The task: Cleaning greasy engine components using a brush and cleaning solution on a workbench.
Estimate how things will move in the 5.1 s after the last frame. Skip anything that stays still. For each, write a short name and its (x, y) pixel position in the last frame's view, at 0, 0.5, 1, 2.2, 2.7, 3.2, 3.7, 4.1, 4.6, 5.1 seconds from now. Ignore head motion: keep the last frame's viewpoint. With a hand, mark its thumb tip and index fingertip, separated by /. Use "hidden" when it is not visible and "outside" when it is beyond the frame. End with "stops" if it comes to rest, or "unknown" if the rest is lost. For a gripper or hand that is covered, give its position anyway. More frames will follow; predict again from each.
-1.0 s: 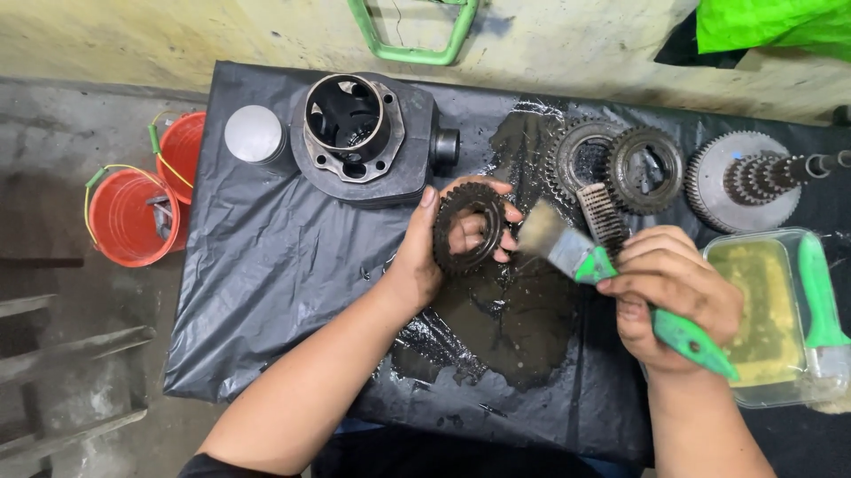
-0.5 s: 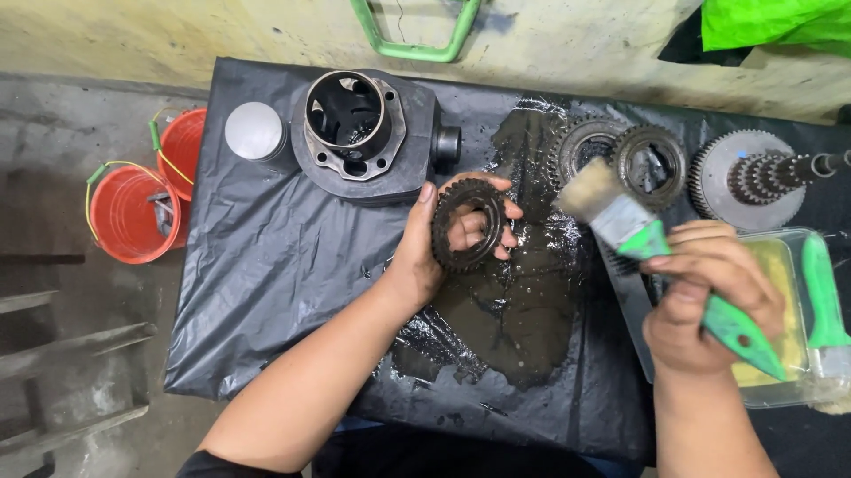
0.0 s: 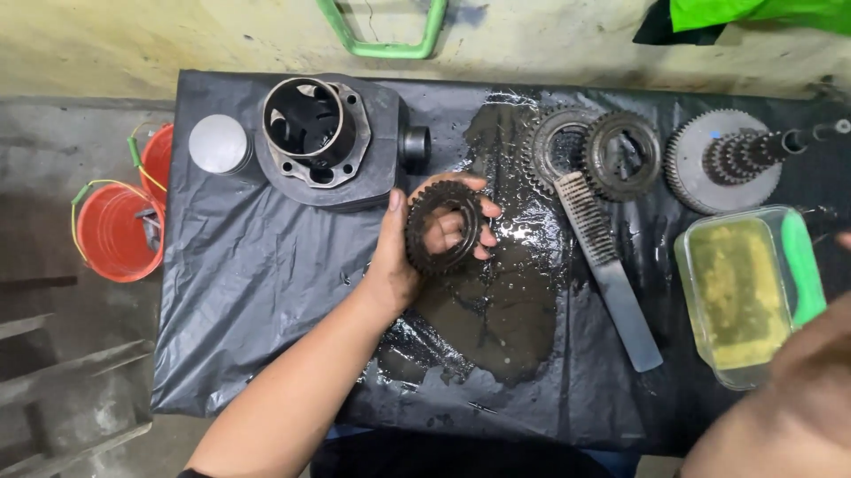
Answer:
green-handled paintbrush: (748, 268) (830, 285) (831, 301) (778, 274) stops
wooden wire brush: (606, 270) (606, 270) (606, 270) (607, 266) (584, 253) (514, 225) (518, 221) (544, 205) (513, 251) (549, 204)
left hand: (397, 192)/(483, 183) (407, 195)/(489, 190) (410, 198)/(491, 192) (391, 197)/(488, 195) (391, 189)/(488, 191) (392, 175)/(474, 165) (402, 179)/(466, 159) (409, 180)/(491, 162) (409, 189)/(497, 174) (411, 184)/(493, 165)
right hand: outside/(837, 233) outside outside (599, 283)/(629, 264) (585, 279)/(596, 217) (507, 250)/(509, 197) (511, 236)/(502, 193) (532, 223)/(535, 176) (508, 279)/(488, 233) (534, 221)/(537, 175)

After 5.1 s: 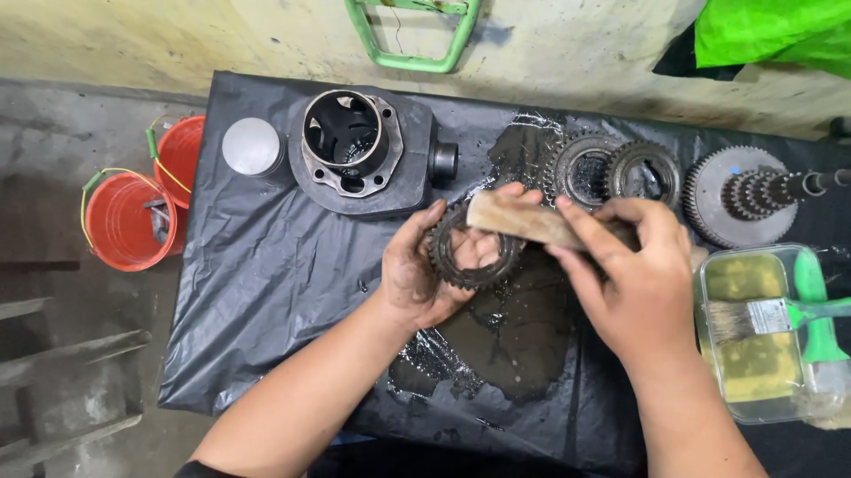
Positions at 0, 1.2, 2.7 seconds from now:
wooden wire brush: (574, 231) (532, 279) (534, 250)
left hand: (442, 202)/(519, 188) (443, 209)/(517, 193) (464, 214)/(528, 203)
right hand: (558, 246)/(565, 202) (525, 306)/(504, 261) (492, 298)/(496, 239)

